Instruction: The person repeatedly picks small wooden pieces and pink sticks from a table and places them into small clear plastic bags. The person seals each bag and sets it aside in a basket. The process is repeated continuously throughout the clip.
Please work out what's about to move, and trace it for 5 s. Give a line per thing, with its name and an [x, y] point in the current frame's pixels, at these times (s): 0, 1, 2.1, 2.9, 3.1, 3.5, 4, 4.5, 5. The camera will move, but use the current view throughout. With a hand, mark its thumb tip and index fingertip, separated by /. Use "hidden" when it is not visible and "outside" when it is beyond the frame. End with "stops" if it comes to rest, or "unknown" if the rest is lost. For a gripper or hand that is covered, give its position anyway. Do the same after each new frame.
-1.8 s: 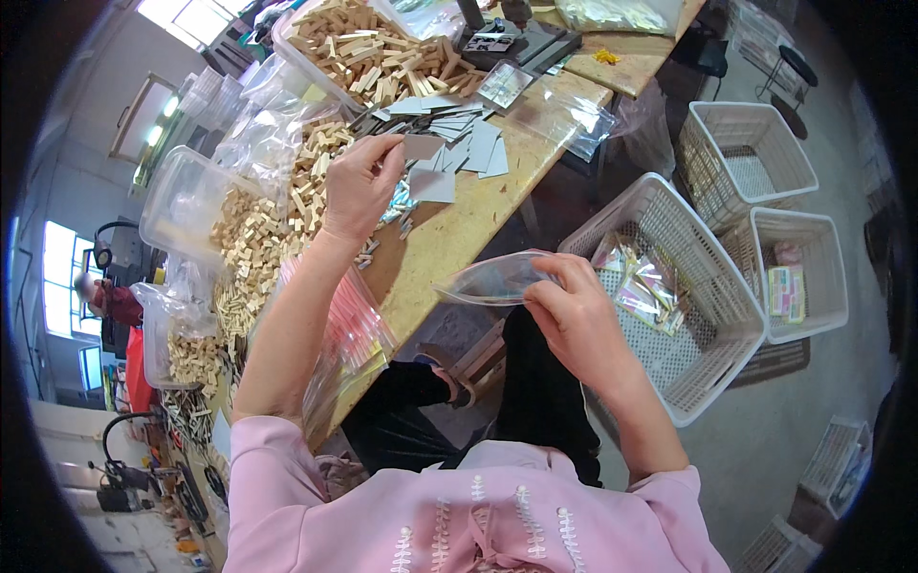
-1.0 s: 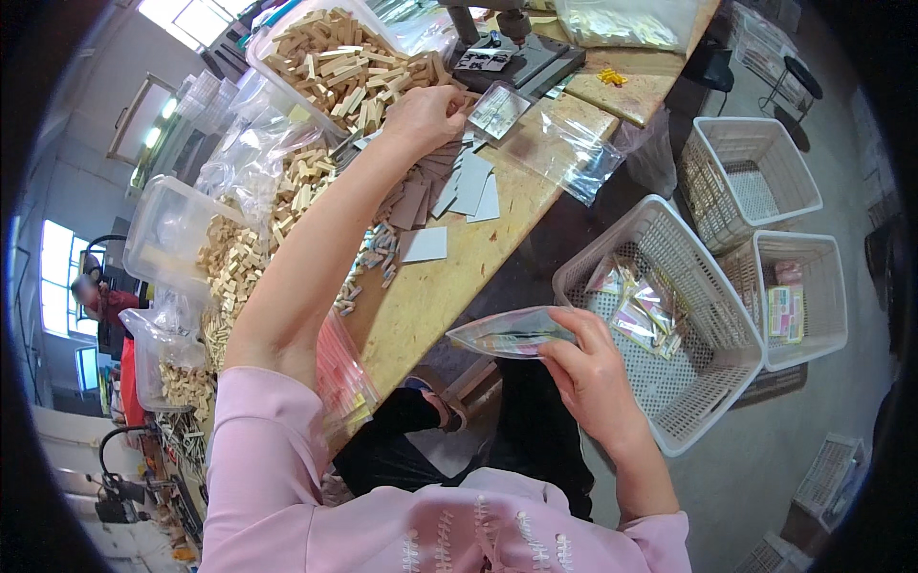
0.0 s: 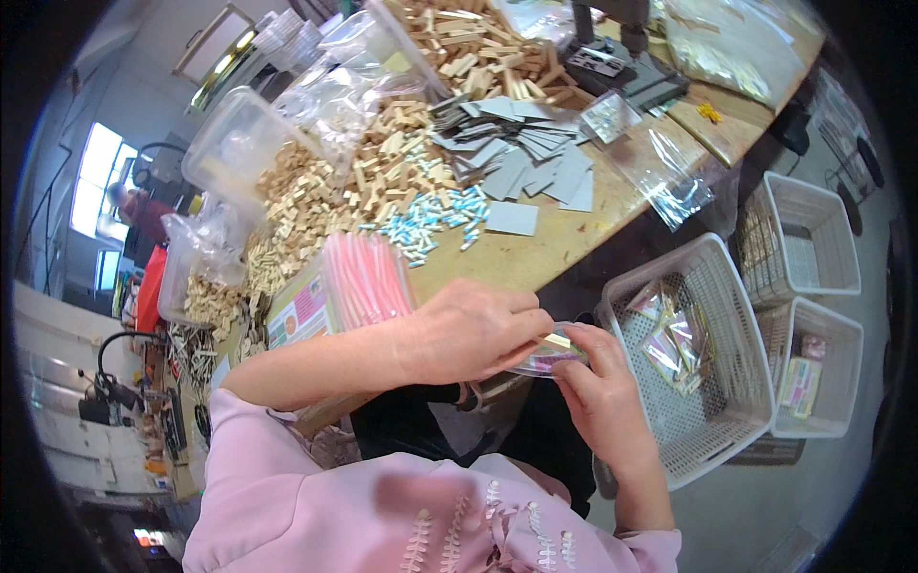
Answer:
clear zip bag with printed card: [545, 358] [479, 367] [471, 372] [408, 412] [401, 413] [397, 414] [380, 415] [359, 425] [375, 421]
long wooden blocks: [556, 341] [503, 373] hidden hidden hidden hidden hidden hidden hidden
left hand: [534, 348]/[540, 332] [400, 151]/[389, 143] [470, 244]/[462, 236] [314, 247]/[312, 238] [328, 233]/[321, 227] [330, 227]/[327, 226] [308, 294]/[316, 290] [290, 316]/[291, 305] [284, 251]/[284, 245]
right hand: [564, 379]/[564, 369] [516, 393]/[519, 386] [509, 402]/[512, 395] [446, 434]/[441, 426] [437, 434]/[434, 426] [432, 434]/[429, 427] [416, 435]/[411, 428] [392, 440]/[384, 435] [408, 439]/[399, 433]

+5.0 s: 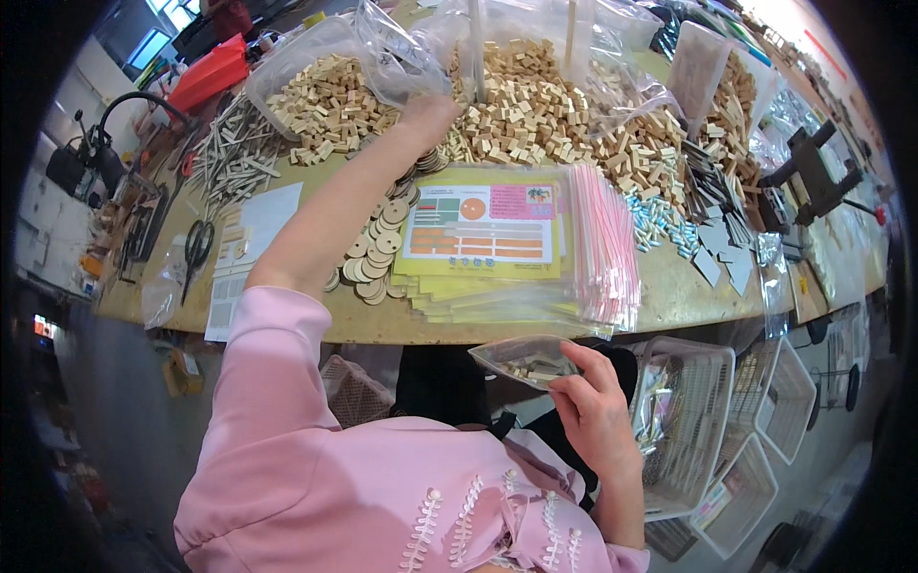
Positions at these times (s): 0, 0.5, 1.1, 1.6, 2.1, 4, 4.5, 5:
clear zip bag with printed card: [524, 361] [513, 362] [516, 364] [500, 371] [504, 372] [492, 364] stops
flat brown wooden piece: hidden hidden hidden hidden hidden [387, 168] [386, 150] [477, 288]
left hand: [444, 122]/[447, 117] [448, 124]/[447, 117] [479, 173]/[483, 175] [470, 290]/[471, 270] [369, 198]/[360, 180] [377, 191]/[393, 183] [389, 164]/[397, 147] [457, 278]/[469, 266]
right hand: [554, 393]/[559, 384] [546, 393]/[551, 386] [549, 396]/[551, 389] [537, 402]/[537, 394] [541, 404]/[542, 396] [532, 392]/[531, 385] stops

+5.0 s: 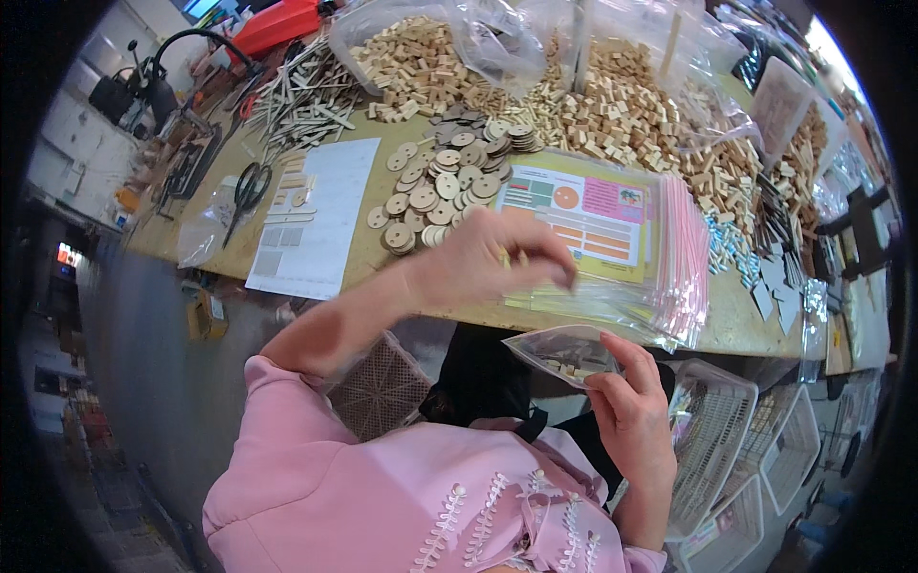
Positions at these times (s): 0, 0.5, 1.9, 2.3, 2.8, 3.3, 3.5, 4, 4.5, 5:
clear zip bag with printed card: [561, 354] [566, 360] [566, 360] [574, 363] [594, 371] [582, 373] [578, 376] [576, 370] [591, 380] [597, 431]
bunch of short wooden blocks: hidden hidden [366, 120] [397, 113] [585, 369] hidden hidden hidden hidden hidden
thin wooden sticks: hidden hidden hidden hidden hidden hidden hidden [299, 93] [583, 370] hidden
left hand: [550, 265]/[563, 255] [390, 117]/[386, 99] [367, 101]/[379, 105] [413, 119]/[408, 122] [586, 375]/[609, 349] [400, 167]/[406, 157] [323, 138]/[336, 126] [310, 94]/[310, 91] [559, 365]/[573, 344] [550, 392]/[550, 393]
right hand: [593, 390]/[596, 383] [596, 395]/[599, 388] [598, 392]/[603, 384] [604, 395]/[609, 388] [600, 404]/[606, 394] [612, 405]/[612, 401] [606, 409]/[606, 402] [600, 405]/[604, 396] [607, 420]/[611, 411] [607, 462]/[618, 461]

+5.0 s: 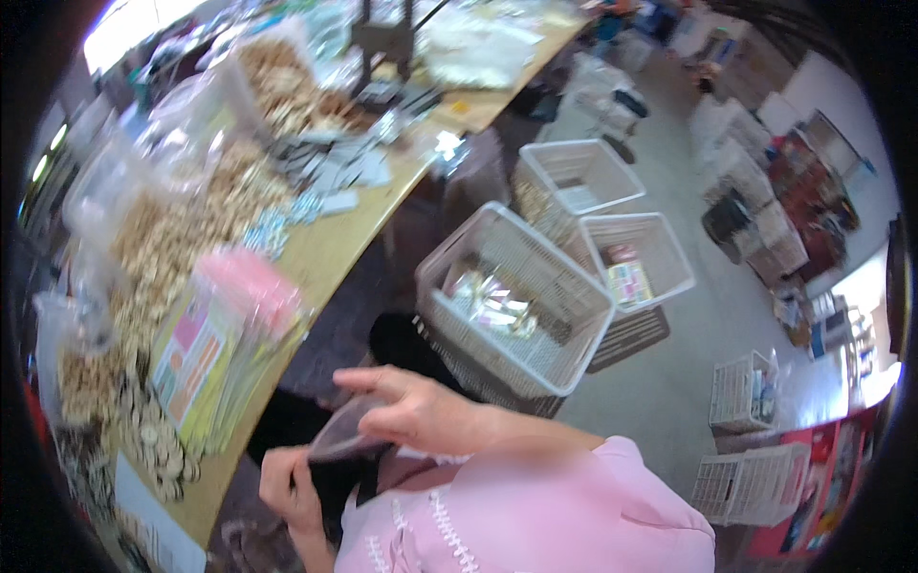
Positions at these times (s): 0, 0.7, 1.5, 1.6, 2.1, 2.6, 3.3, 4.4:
clear zip bag with printed card: [349, 433] [349, 414] [545, 309] [565, 292] hidden hidden hidden [531, 325]
clear zip bag with printed card: [195, 364] [195, 364] [195, 364] [195, 364] [192, 354] [222, 383] [354, 375] [378, 363]
left hand: [301, 454]/[304, 454] [332, 442]/[323, 433] [348, 403]/[343, 405] [302, 381]/[289, 371] [234, 342]/[228, 331] [292, 402]/[285, 384] [352, 406]/[354, 404] [337, 301]/[341, 278]
right hand: [374, 438]/[378, 428] [345, 437]/[337, 427] [556, 292]/[551, 288] [585, 279]/[580, 272] [411, 350]/[404, 345] [294, 355]/[295, 366] [353, 394]/[367, 406] [420, 358]/[416, 349]

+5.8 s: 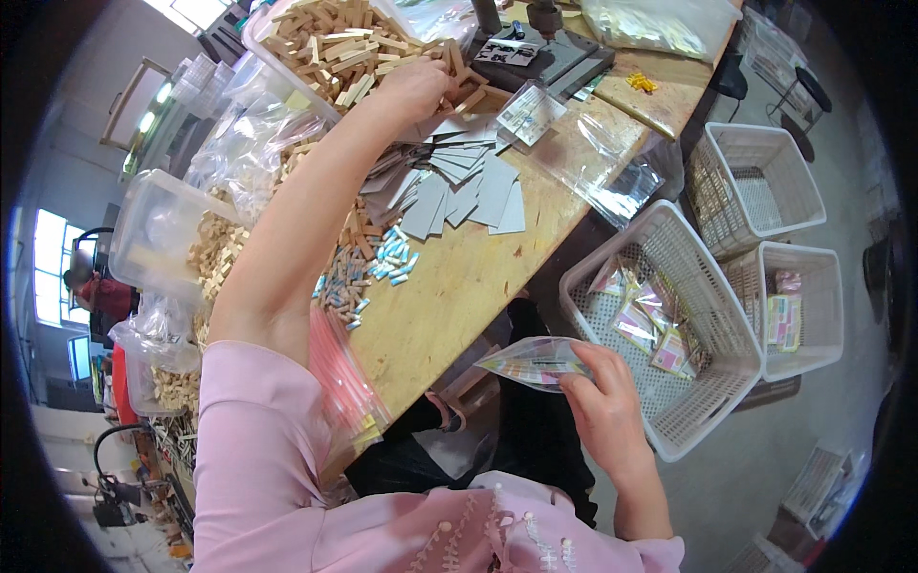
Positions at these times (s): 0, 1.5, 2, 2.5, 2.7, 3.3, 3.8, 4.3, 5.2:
clear zip bag with printed card: [534, 362] [501, 378] [456, 413] [456, 408] [450, 409] [441, 422] [432, 434] [391, 473] [369, 477]
long wooden blocks: hidden [465, 224] [480, 412] [483, 409] [478, 411] [462, 428] [454, 441] hidden hidden
left hand: [433, 100]/[452, 89] [467, 250]/[457, 249] [433, 378]/[437, 356] [334, 186]/[318, 175] [325, 201]/[320, 198] [371, 304]/[369, 292] [386, 366]/[390, 355] [320, 408]/[320, 397] [300, 437]/[297, 416]
right hand: [572, 391]/[569, 381] [540, 403]/[540, 394] [500, 435]/[497, 428] [499, 431]/[496, 424] [494, 432]/[493, 425] [485, 446]/[484, 441] [481, 457]/[479, 452] [434, 488]/[431, 485] [406, 490]/[399, 486]

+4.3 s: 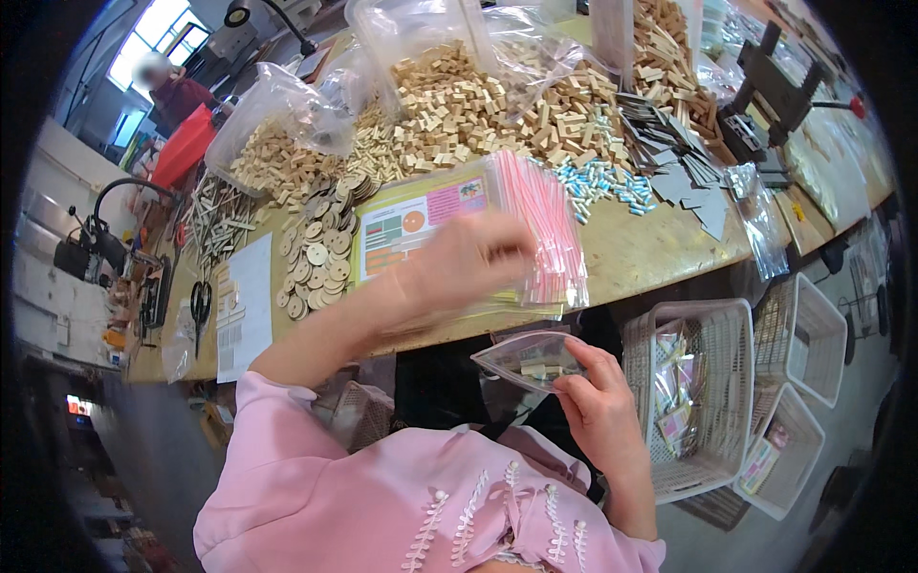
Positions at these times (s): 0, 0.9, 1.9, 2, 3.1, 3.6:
clear zip bag with printed card: [528, 360] [501, 355] [498, 352] [497, 353] [486, 355] [477, 363]
left hand: [521, 260]/[526, 251] [480, 274]/[492, 253] [373, 172]/[372, 165] [375, 170]/[373, 163] [396, 191]/[399, 187] [368, 226]/[370, 200]
right hand: [562, 392]/[567, 386] [537, 382]/[539, 374] [530, 383]/[532, 375] [530, 382]/[532, 374] [522, 382]/[524, 374] [517, 390]/[514, 382]

